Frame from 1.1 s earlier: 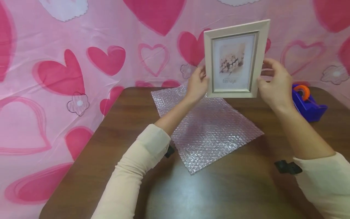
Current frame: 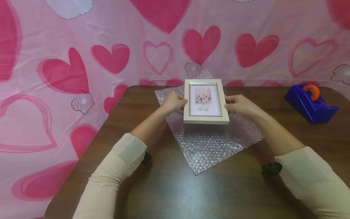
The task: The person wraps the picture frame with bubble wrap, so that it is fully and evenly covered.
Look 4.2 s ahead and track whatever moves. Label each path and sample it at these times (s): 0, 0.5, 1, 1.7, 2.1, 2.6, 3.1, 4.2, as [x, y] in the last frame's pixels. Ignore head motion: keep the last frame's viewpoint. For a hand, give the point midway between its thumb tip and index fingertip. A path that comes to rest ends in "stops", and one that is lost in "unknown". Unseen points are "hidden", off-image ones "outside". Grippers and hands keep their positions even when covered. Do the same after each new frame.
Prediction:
cream picture frame: [205, 101] [204, 108] [202, 111] stops
left hand: [187, 102] [186, 109] [184, 111] [185, 111] [185, 111] [188, 111] [187, 114] [187, 114]
right hand: [224, 101] [222, 109] [219, 114] [220, 114] [219, 113] [213, 127] [212, 160] [215, 151]

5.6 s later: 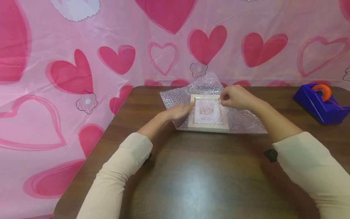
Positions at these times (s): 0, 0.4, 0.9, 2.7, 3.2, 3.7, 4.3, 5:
left hand: [193, 105] [193, 118] [195, 122] [200, 120] stops
right hand: [224, 103] [223, 104] [222, 107] [223, 90] unknown

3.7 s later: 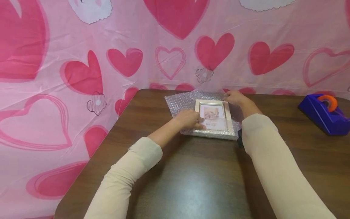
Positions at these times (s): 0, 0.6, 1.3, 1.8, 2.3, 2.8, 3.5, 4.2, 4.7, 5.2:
right hand: [226, 97] [213, 88] [220, 86] [223, 94] [223, 106] [221, 114] [221, 118] [224, 122] [258, 123] [267, 126]

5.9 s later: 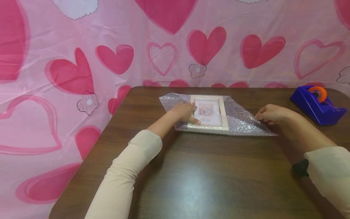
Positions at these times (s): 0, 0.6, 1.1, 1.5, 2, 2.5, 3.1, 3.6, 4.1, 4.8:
right hand: [258, 119] [257, 122] [260, 121] [259, 111] [244, 104] [231, 103] [222, 108] [218, 113] [218, 115] [219, 121]

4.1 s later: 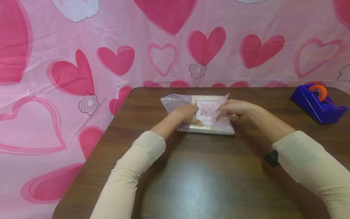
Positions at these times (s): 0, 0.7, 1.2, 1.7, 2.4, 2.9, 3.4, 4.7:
right hand: [218, 114] [220, 120] [221, 125] stops

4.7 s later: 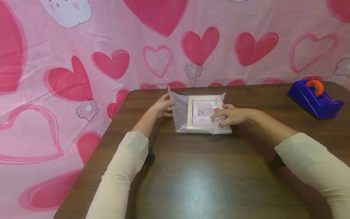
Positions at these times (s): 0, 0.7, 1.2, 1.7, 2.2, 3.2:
left hand: [172, 98] [176, 97] [182, 92] [196, 93] [201, 98] unknown

